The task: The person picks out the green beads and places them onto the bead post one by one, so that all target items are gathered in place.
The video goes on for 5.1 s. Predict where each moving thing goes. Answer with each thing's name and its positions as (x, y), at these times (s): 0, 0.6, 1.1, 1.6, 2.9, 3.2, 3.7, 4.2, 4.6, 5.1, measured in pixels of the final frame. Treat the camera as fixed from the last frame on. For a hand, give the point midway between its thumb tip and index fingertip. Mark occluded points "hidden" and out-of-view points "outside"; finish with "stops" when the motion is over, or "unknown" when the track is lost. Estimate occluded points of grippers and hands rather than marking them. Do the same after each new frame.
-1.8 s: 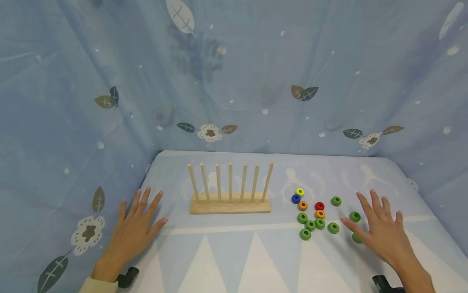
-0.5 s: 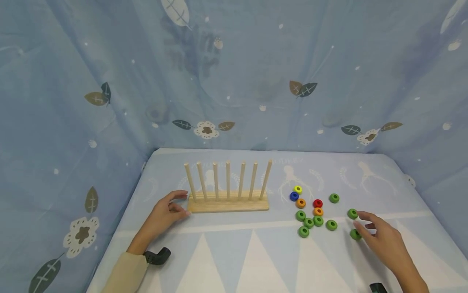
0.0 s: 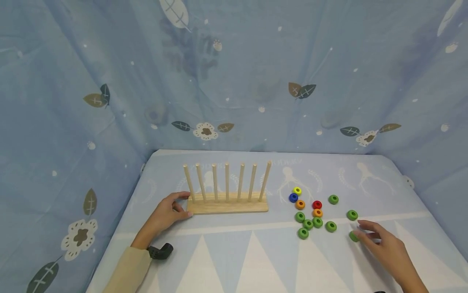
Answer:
green wooden bead: (354, 236) (356, 236) (355, 235) (358, 230) (336, 200) (329, 194) (315, 184) (309, 178) (302, 172) (286, 163)
right hand: (355, 226) (353, 236) (352, 235) (356, 230) (334, 201) (327, 195) (314, 186) (307, 180) (301, 174) (284, 165)

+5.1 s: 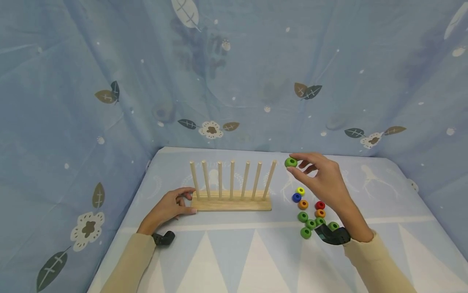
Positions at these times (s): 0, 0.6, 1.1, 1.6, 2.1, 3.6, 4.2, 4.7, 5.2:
green wooden bead: (291, 163) (278, 158) (275, 160) (274, 164) (272, 169) (266, 193) (264, 197) stops
right hand: (289, 165) (276, 160) (272, 161) (270, 165) (270, 170) (263, 195) (260, 200) (265, 198) (283, 198)

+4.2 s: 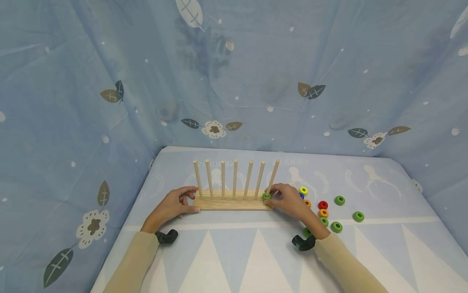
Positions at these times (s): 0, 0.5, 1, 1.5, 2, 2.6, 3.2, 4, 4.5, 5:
green wooden bead: (336, 227) (336, 227) (336, 227) (336, 227) (336, 227) (336, 227) (336, 226) (338, 226) (339, 221) (340, 215)
right hand: (263, 199) (268, 197) (286, 197) (308, 207) (319, 215) (333, 224) (336, 228) (336, 228) (336, 223) (337, 217)

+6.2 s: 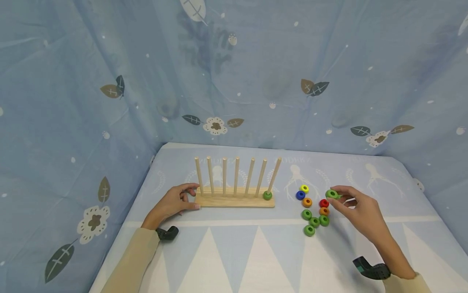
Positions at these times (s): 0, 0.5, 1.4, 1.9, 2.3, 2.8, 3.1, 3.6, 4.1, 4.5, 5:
green wooden bead: (332, 195) (324, 188) (305, 176) (298, 169) (293, 163) (288, 157) (287, 156) (282, 155) (279, 161) (276, 168) (273, 177)
right hand: (329, 196) (322, 189) (303, 177) (296, 170) (291, 164) (286, 159) (285, 157) (280, 157) (276, 163) (274, 170) (270, 180)

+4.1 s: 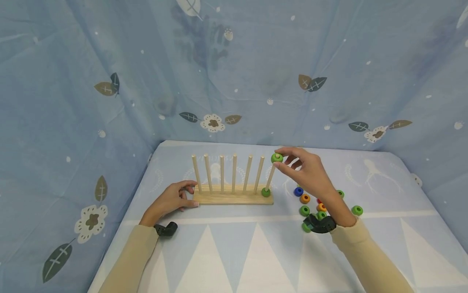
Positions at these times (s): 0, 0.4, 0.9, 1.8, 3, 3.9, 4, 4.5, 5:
green wooden bead: (277, 158) (274, 165) (271, 174) (267, 187) stops
right hand: (274, 160) (271, 167) (268, 177) (264, 190) (278, 194) (305, 216) (308, 217) (316, 221) (318, 223)

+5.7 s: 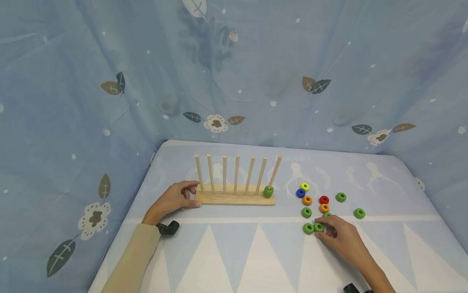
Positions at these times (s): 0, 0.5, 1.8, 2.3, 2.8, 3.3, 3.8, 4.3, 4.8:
green wooden bead: (319, 227) (322, 224) (316, 197) (313, 189) (309, 180) (303, 172) (298, 164) (293, 156) (286, 153)
right hand: (314, 229) (319, 224) (313, 198) (310, 191) (307, 182) (300, 174) (296, 166) (290, 159) (283, 155)

